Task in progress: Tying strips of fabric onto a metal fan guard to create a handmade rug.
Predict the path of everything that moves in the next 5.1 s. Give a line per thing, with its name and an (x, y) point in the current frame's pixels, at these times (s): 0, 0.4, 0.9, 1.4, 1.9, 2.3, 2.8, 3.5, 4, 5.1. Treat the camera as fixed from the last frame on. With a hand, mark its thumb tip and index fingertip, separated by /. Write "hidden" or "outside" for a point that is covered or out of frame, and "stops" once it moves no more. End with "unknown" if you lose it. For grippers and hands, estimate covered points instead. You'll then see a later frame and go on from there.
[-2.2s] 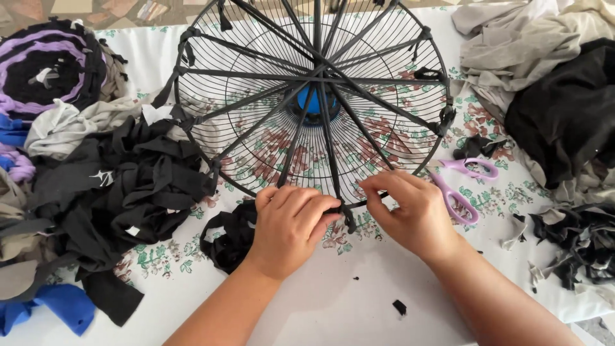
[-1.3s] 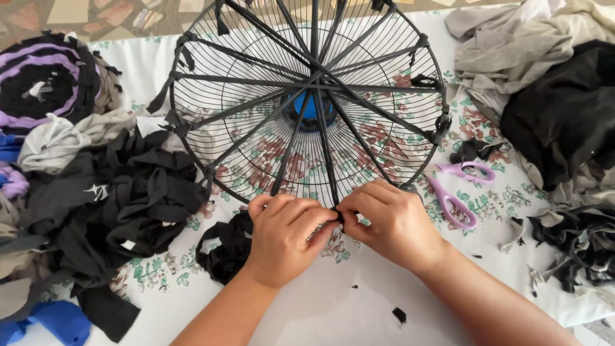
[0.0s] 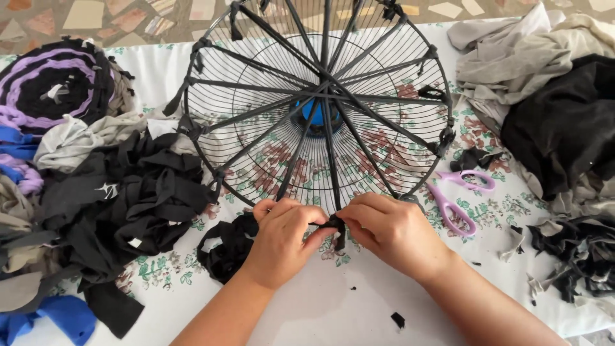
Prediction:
left hand: (333, 233)/(319, 222) (338, 237)/(334, 219) (328, 217)/(323, 217) (326, 214)/(323, 215) (337, 232)/(326, 221) (338, 234)/(325, 223) (339, 235)/(334, 228) (341, 237)/(331, 230) (337, 232)/(340, 224) (332, 230)/(328, 219)
right hand: (349, 229)/(343, 216) (350, 221)/(353, 212) (343, 222)/(344, 210) (343, 225)/(332, 213) (352, 209)/(355, 203) (348, 218)/(339, 207) (347, 202)/(351, 194) (364, 222)/(358, 220) (384, 227)/(395, 213) (356, 233)/(350, 240)

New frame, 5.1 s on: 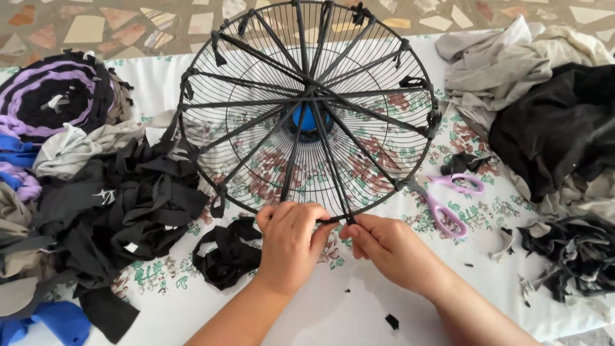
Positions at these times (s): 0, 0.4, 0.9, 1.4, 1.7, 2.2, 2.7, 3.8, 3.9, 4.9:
narrow black fabric strip: (337, 185) (337, 181) (328, 179) (327, 178) (326, 176) (333, 176) (326, 174) (324, 180) (324, 179) (325, 190)
left hand: (328, 227)/(324, 217) (296, 220)/(299, 208) (297, 215)/(290, 196) (328, 220)/(320, 171) (326, 220)/(316, 180) (325, 218)/(321, 181) (333, 221)/(332, 187) (351, 270)/(358, 257) (337, 241)/(347, 224) (323, 233)/(327, 231)
right hand: (352, 230)/(346, 238) (347, 222)/(340, 216) (339, 225)/(333, 220) (337, 219)/(334, 219) (339, 224)/(347, 225) (345, 230)/(350, 229) (336, 231)/(351, 234) (334, 229)/(340, 229) (337, 232)/(344, 230) (344, 216)/(335, 214)

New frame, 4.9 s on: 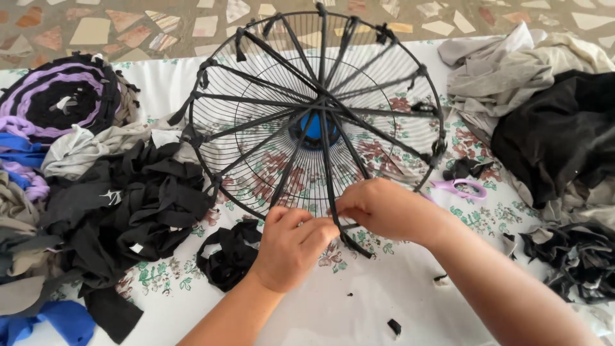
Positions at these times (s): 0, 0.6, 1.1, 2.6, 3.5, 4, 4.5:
narrow black fabric strip: (330, 191) (332, 184) (333, 184) (327, 181) (332, 170) (343, 159) (339, 177)
left hand: (327, 233)/(331, 232) (329, 230)/(334, 230) (329, 229)/(327, 229) (327, 223)/(317, 207) (321, 220)/(313, 210) (328, 225)/(335, 209) (333, 217)/(332, 209)
right hand: (348, 217)/(339, 215) (347, 221)/(343, 221) (344, 216)/(344, 217) (339, 200)/(334, 190) (336, 190)/(334, 181) (321, 198)/(318, 195) (344, 223)/(348, 217)

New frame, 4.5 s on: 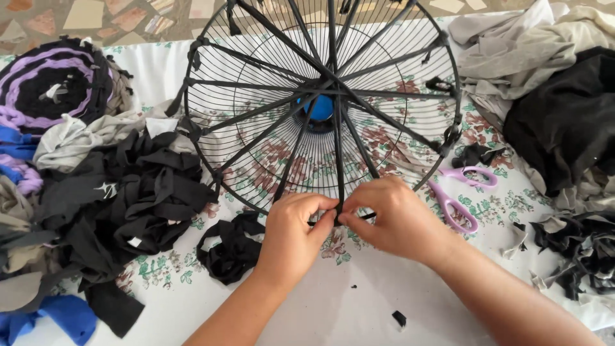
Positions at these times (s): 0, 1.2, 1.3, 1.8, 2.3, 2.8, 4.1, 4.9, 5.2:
black wire fan guard: (320, 101) (318, 102) (321, 100) (317, 99) (315, 99) (309, 99) (319, 101) (332, 110) (335, 112)
narrow black fabric strip: (340, 173) (335, 174) (333, 173) (335, 173) (336, 174) (334, 174) (335, 176) (326, 179) (326, 179)
left hand: (333, 214)/(332, 206) (330, 217)/(323, 210) (331, 220)/(322, 216) (334, 213)/(328, 211) (336, 211)/(332, 209) (335, 209)/(330, 209) (342, 204)/(348, 198) (297, 198)/(285, 203) (322, 217)/(308, 201)
right hand: (344, 220)/(349, 215) (344, 220)/(347, 214) (345, 219)/(345, 214) (343, 221)/(350, 217) (346, 218)/(352, 217) (342, 225)/(352, 207) (344, 257)/(347, 253) (400, 190)/(394, 181) (385, 195)/(392, 196)

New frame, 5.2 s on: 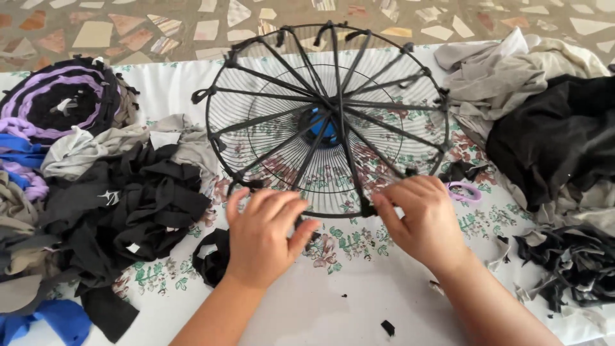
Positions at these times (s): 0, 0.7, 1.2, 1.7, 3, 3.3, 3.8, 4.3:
black wire fan guard: (329, 120) (332, 128) (314, 122) (314, 128) (316, 129) (311, 124) (307, 140) (307, 140)
pile of black fabric strips: (125, 211) (125, 211) (125, 211) (125, 211) (125, 211) (125, 211) (84, 215) (85, 229)
left hand: (317, 221)/(303, 206) (341, 138)/(344, 152) (307, 126)/(309, 136) (320, 135)/(328, 141) (317, 245)/(321, 246) (315, 229)/(324, 221) (177, 197)/(166, 196) (191, 195)/(183, 188)
right hand: (378, 199)/(385, 200) (336, 236)/(337, 231) (336, 231)/(333, 227) (389, 186)/(378, 172) (351, 231)/(346, 208) (350, 225)/(342, 213) (327, 266)/(305, 261) (252, 298)/(224, 269)

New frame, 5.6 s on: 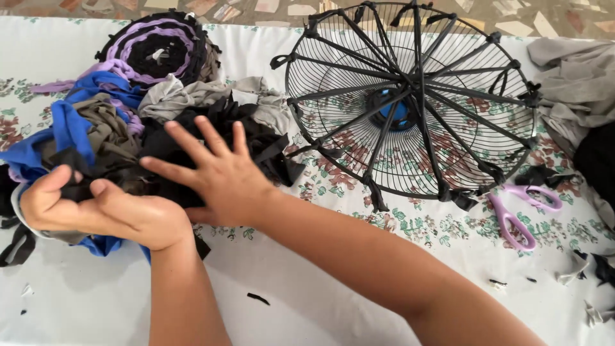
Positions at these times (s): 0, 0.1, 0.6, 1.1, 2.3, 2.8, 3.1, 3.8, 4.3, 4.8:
pile of black fabric strips: (202, 144) (197, 146) (269, 163) (282, 187) (339, 182) (339, 182) (339, 182) (339, 182) (339, 182) (306, 176)
long black fabric strip: (91, 178) (88, 172) (171, 139) (177, 116) (433, 237) (463, 211) (449, 221) (465, 165) (507, 213) (488, 221)
left hand: (102, 177)/(74, 166) (87, 178)/(67, 167) (146, 146)/(134, 122) (184, 125)/(171, 95) (412, 259)/(410, 242) (352, 218)/(356, 206) (392, 252)/(400, 241) (270, 174)/(281, 163) (417, 268)/(433, 253) (342, 223)/(346, 228)
right hand: (188, 216)/(145, 156) (178, 212)/(141, 160) (265, 197)/(260, 168) (239, 169)/(246, 149) (450, 224)/(450, 193) outside (395, 267)/(401, 216) outside (405, 298)/(390, 265) (514, 209)/(500, 204)

